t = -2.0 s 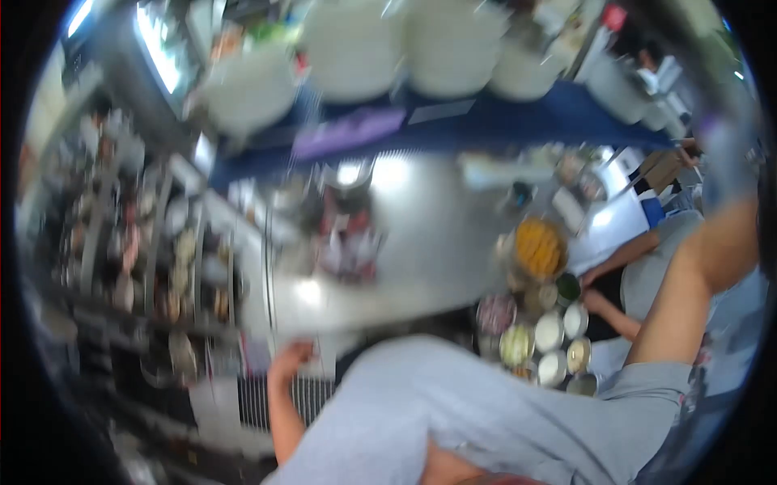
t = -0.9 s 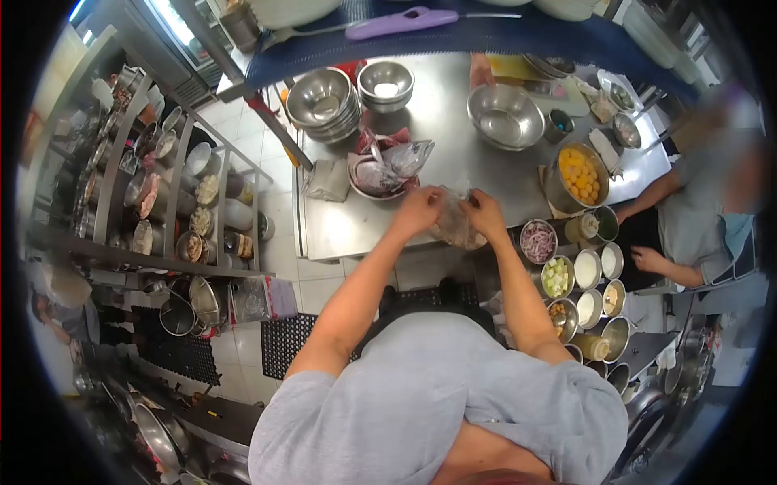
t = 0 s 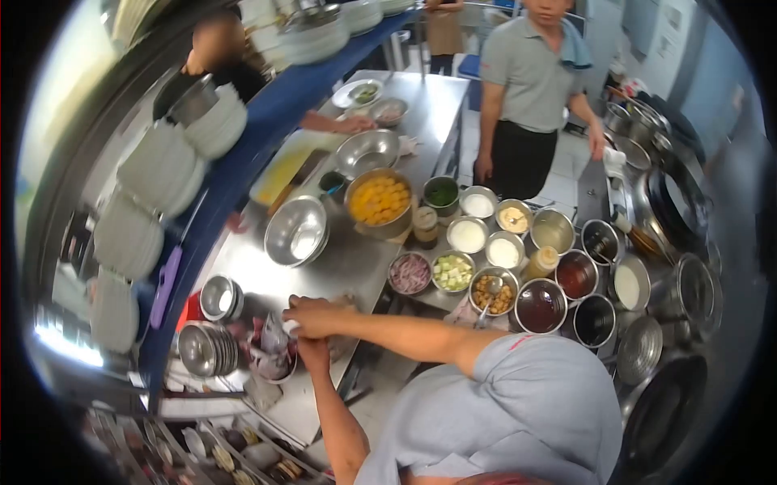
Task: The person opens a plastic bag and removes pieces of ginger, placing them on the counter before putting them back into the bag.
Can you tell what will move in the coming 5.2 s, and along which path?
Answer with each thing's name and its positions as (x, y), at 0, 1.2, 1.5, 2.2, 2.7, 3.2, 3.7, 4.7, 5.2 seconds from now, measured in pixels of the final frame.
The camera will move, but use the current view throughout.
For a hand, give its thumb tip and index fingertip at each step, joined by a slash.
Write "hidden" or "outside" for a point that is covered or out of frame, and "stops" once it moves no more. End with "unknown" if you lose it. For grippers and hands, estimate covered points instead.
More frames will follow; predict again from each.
left hand: (320, 325)/(316, 322) (316, 330)/(315, 329) (321, 331)/(313, 336) (320, 336)/(316, 333) (299, 332)/(296, 331) (312, 330)/(307, 324) (312, 329)/(309, 321) (318, 328)/(310, 324) (318, 325)/(311, 321)
right hand: (300, 331)/(297, 324) (324, 328)/(321, 326) (327, 331)/(324, 331) (322, 330)/(317, 324) (318, 323)/(319, 320) (319, 320)/(320, 318) (319, 318)/(316, 314) (320, 323)/(318, 317) (315, 317)/(318, 313)

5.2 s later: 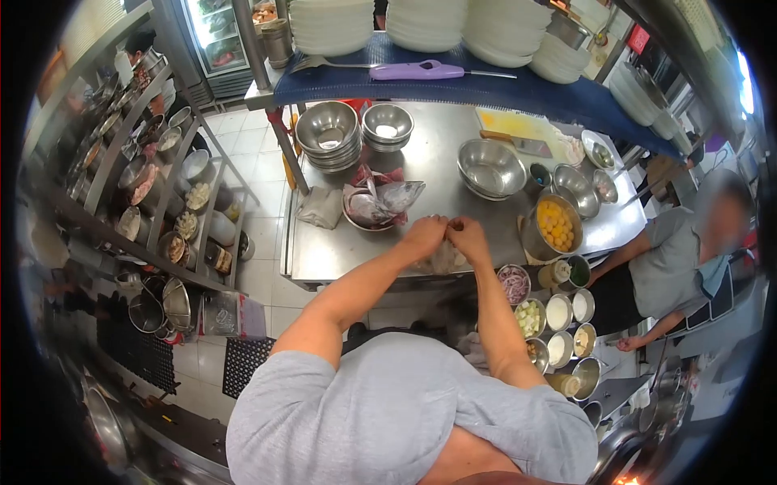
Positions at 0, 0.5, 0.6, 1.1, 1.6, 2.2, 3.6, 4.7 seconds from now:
left hand: (441, 234)/(441, 226) (441, 231)/(439, 226) (440, 234)/(442, 228) (435, 236)/(434, 234) (433, 240)/(434, 236) (443, 239)/(440, 233) (432, 217)/(432, 210) (432, 233)/(424, 221)

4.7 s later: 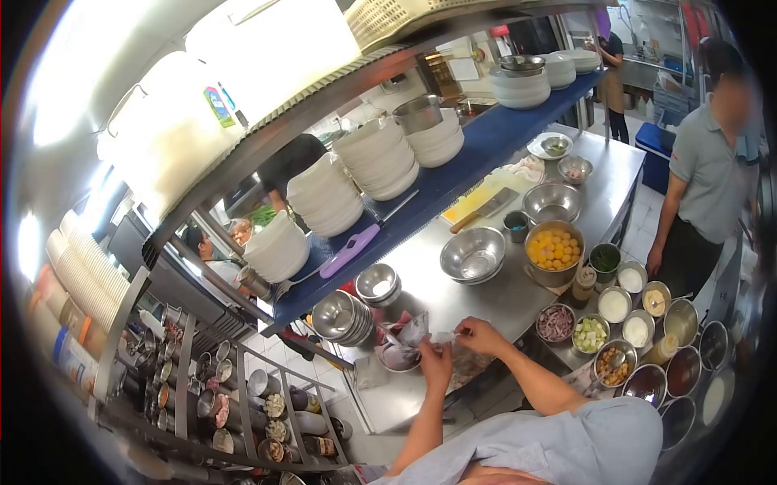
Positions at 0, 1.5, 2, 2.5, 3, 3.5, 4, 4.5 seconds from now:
large clear plastic bag of ginger pieces: (459, 359) (452, 349) (448, 346) (461, 355) (466, 358) (462, 352) (472, 346) (475, 342)
left hand: (447, 344)/(437, 340) (410, 339)/(411, 344) (420, 352)/(421, 350) (439, 363)/(444, 357) (451, 367)/(444, 366) (428, 363)/(428, 367) (454, 372)/(442, 359) (457, 347)/(446, 332)
right hand: (458, 338)/(459, 331) (448, 330)/(449, 324) (461, 343)/(470, 338) (475, 328)/(471, 320) (455, 362)/(454, 360) (452, 369)/(445, 358) (462, 361)/(462, 355) (500, 349)/(488, 350)

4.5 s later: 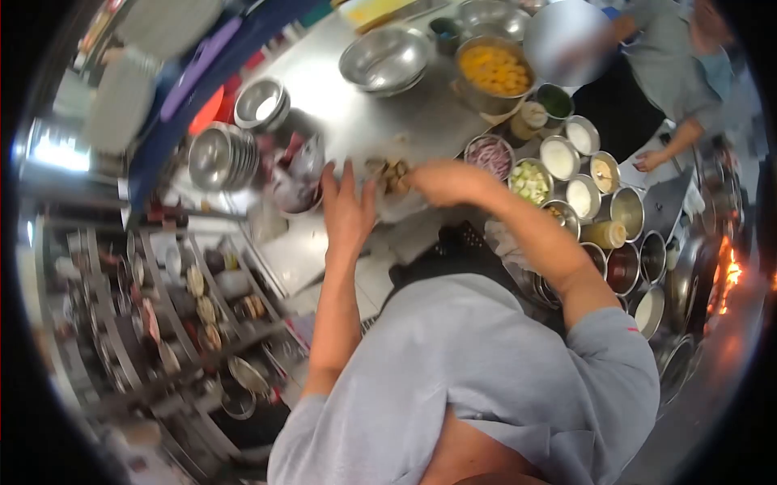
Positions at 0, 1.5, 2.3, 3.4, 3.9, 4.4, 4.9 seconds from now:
large clear plastic bag of ginger pieces: (391, 179) (391, 167) (377, 171) (366, 159) (387, 145) (388, 158) (373, 153)
left hand: (365, 187)/(349, 165) (380, 192)/(358, 152) (361, 193)/(350, 164) (367, 195)/(342, 151) (378, 178)/(364, 152) (374, 170)/(358, 155) (357, 175)/(350, 158)
right hand: (426, 191)/(408, 191) (409, 176)/(396, 156) (394, 196)/(385, 164) (380, 147)/(376, 134) (400, 160)/(393, 158) (404, 154)/(402, 152) (404, 162)/(400, 157)

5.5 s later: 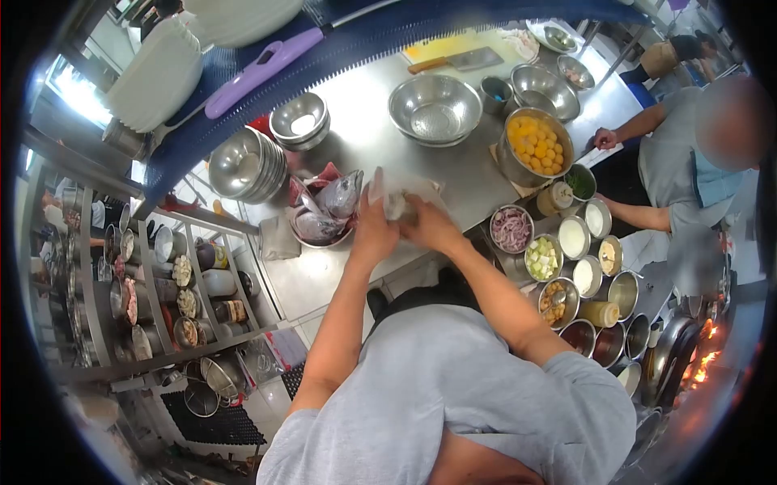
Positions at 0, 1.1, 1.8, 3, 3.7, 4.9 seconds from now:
large clear plastic bag of ginger pieces: (401, 201) (413, 213) (416, 210) (416, 174) (413, 180) (413, 180)
small clear plastic bag of brown pieces: hidden hidden hidden (448, 233) (434, 235) (430, 249)
left hand: (390, 224)/(382, 176) (411, 245)/(394, 209) (421, 252)/(390, 201) (386, 160)/(376, 150) (431, 236)/(427, 218) (428, 235)/(421, 224)
right hand: (406, 225)/(411, 198) (417, 216)/(420, 211) (436, 179)/(436, 185) (455, 220)/(459, 223) (431, 224)/(432, 223) (419, 238)/(415, 200)

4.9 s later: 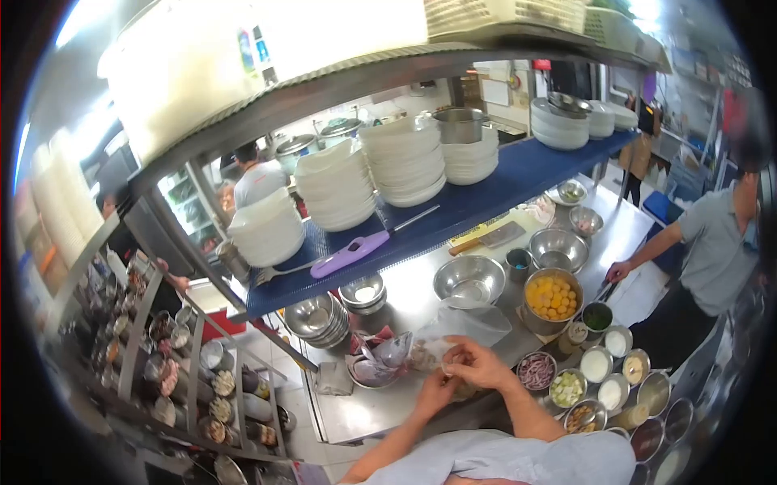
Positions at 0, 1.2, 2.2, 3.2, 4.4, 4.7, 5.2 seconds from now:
small clear plastic bag of brown pieces: (459, 382) (445, 377) (455, 371) (450, 369) (456, 374) (454, 374) (449, 374)
left hand: (459, 375)/(455, 368) (441, 379)/(437, 369) (451, 373)/(449, 369) (427, 379)/(428, 366) (427, 376)/(429, 375) (438, 377)/(424, 366) (430, 383)/(429, 366)
right hand: (448, 369)/(447, 346) (447, 378)/(450, 368) (465, 366)/(466, 349) (481, 355)/(480, 352) (478, 346)/(482, 330) (402, 361)/(395, 354) (468, 374)/(461, 373)

